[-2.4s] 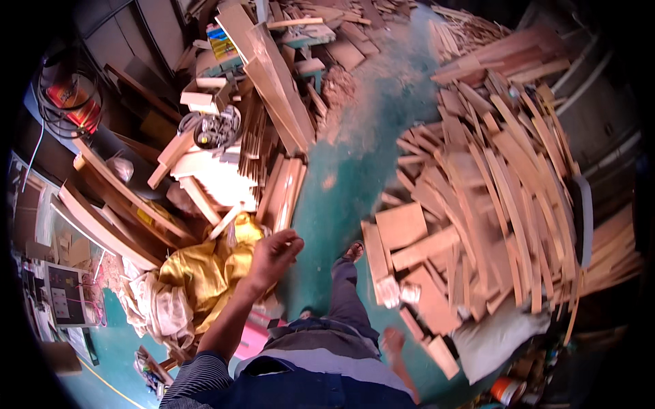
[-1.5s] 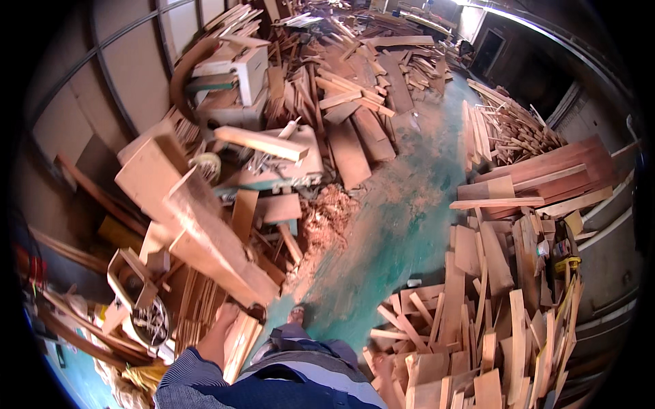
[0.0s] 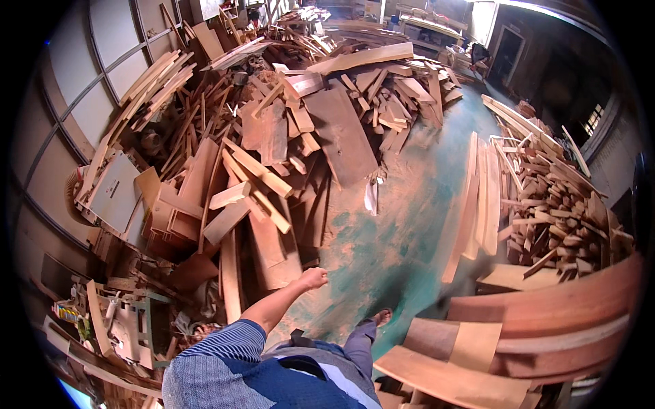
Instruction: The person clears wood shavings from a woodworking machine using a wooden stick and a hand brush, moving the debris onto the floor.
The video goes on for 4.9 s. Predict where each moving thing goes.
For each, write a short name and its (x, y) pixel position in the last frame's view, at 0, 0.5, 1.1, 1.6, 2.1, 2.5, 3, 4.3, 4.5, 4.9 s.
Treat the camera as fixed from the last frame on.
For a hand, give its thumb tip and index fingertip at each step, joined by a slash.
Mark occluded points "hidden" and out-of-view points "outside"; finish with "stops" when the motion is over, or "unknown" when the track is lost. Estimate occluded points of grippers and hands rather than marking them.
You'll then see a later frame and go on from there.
left hand: (325, 281)/(322, 280) (335, 283)/(334, 287) (412, 153)/(411, 154) (439, 143)/(436, 148) (443, 110)/(442, 113) (447, 127)/(448, 129) (456, 163)/(456, 163) (355, 59)/(356, 60) (366, 67)/(368, 67) (347, 65)/(348, 66)
right hand: (363, 368)/(361, 369) (483, 275)/(481, 274) (463, 249)/(461, 253) (500, 179)/(498, 181) (488, 146)/(487, 147) (477, 117)/(477, 119) (430, 68)/(428, 69) (399, 61)/(396, 59) (401, 59)/(398, 60) (378, 48)/(376, 49)

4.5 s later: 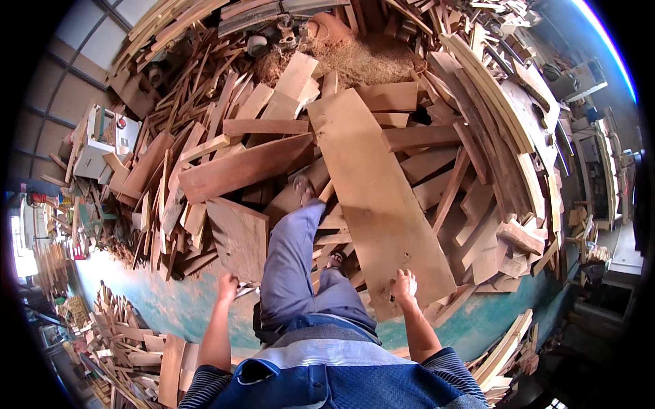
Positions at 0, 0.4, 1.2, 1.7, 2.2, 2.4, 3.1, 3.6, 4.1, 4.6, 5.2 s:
left hand: (237, 278)/(237, 281) (237, 236)/(238, 239) (275, 103)/(273, 107) (299, 42)/(298, 41) outside outside outside outside outside outside outside
right hand: (393, 281)/(399, 272) (390, 225)/(392, 218) (405, 284)/(407, 287) (380, 219)/(381, 224) (488, 119)/(489, 127) (513, 26)/(516, 29) outside (409, 56)/(410, 59) (383, 42)/(382, 47) (410, 51)/(412, 56) (379, 39)/(377, 42)

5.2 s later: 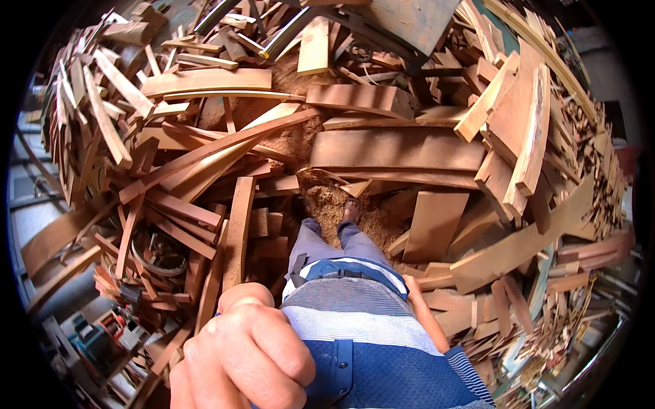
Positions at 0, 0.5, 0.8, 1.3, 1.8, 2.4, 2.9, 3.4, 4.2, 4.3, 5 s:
left hand: outside outside outside outside outside outside outside outside outside outside (387, 244)/(385, 239)
right hand: (396, 279)/(398, 278) (380, 276)/(373, 280) (382, 277)/(374, 280) (389, 281)/(388, 278) (390, 274)/(391, 272) (370, 273)/(372, 272) (371, 276)/(372, 276) (376, 274)/(375, 272) (369, 275)/(371, 274) (366, 272)/(368, 270) (334, 298)/(335, 295)

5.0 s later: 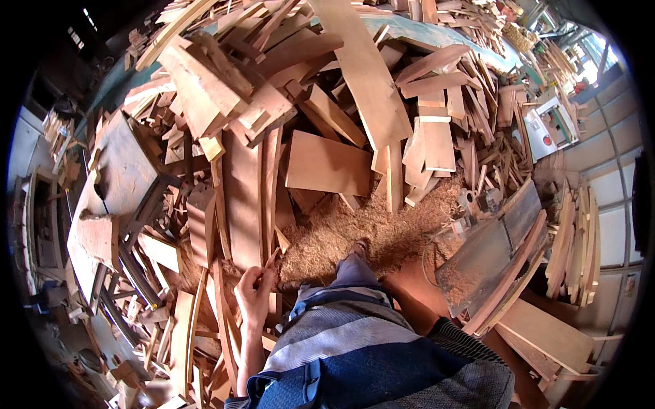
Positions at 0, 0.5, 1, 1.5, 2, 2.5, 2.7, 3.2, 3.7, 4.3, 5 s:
left hand: (269, 274)/(267, 274) (330, 246)/(328, 251) (365, 212)/(361, 215) (348, 206)/(342, 209) (372, 220)/(367, 220) (395, 246)/(390, 247) (400, 238)/(395, 239) (393, 207)/(389, 209) (387, 213)/(383, 215) (378, 197)/(376, 198) (422, 253)/(419, 252)
right hand: (376, 286)/(376, 284) (392, 259)/(393, 260) (390, 291)/(389, 290) (364, 306)/(365, 305) (341, 325)/(342, 322) (340, 340)/(341, 338) (328, 334)/(327, 332) (321, 313)/(318, 310) (305, 315)/(303, 313) (364, 308)/(366, 307) (352, 320)/(352, 319)

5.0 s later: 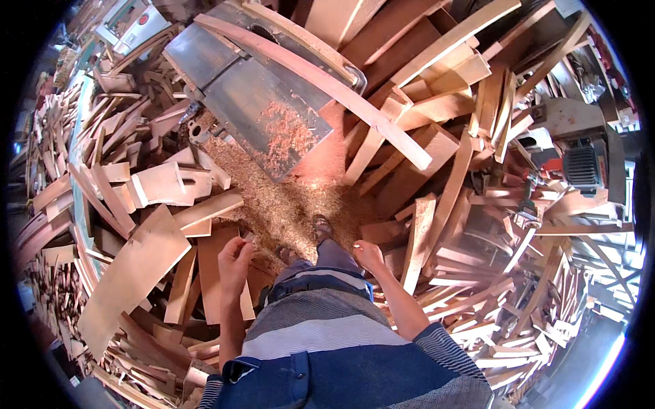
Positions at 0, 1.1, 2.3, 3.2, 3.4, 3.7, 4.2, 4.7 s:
long curved pinkish wood strip: (319, 79) (293, 86) (328, 94) stops
left hand: (249, 245)/(250, 244) (247, 280)/(249, 283) (257, 292)/(256, 292) (256, 238)/(256, 239) (254, 229)/(251, 229) (249, 201)/(245, 199) (255, 217)/(251, 216) (255, 217)/(253, 218)
right hand: (356, 248)/(356, 244) (394, 189)/(394, 186) (414, 187)/(413, 188) (301, 137)/(298, 128) (298, 139)/(295, 128) (297, 137)/(297, 128) (311, 144)/(312, 135) (306, 104)/(310, 100)

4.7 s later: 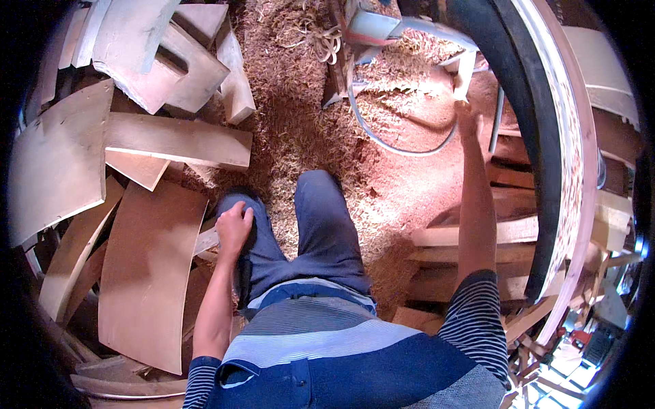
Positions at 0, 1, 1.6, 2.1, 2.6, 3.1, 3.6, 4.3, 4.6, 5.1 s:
short pale wooden stick: (465, 76) (437, 148) (421, 85) (413, 134) (335, 197) (334, 191) (333, 196) (331, 192) stops
flat rectangular wooden plank: (179, 140) (179, 140) (179, 140) (179, 140) (172, 144) (168, 177) (149, 224) (111, 278) (54, 288) (51, 258)
left hand: (250, 209)/(244, 205) (251, 207)/(243, 202) (247, 222)/(241, 222) (249, 220)/(243, 221) (233, 154)/(231, 161) (205, 218)/(207, 213) (167, 283)/(169, 268) (166, 332)/(155, 315) (90, 310)/(90, 306) (101, 241)/(91, 247)
right hand: (456, 100)/(459, 99) (428, 161)/(435, 151) (421, 99)/(424, 99) (429, 156)/(422, 156) (339, 222)/(337, 214) (334, 221)/(331, 217) (336, 215)/(335, 208) (339, 204)/(337, 196) (339, 203)/(339, 189) (339, 203)/(337, 191)

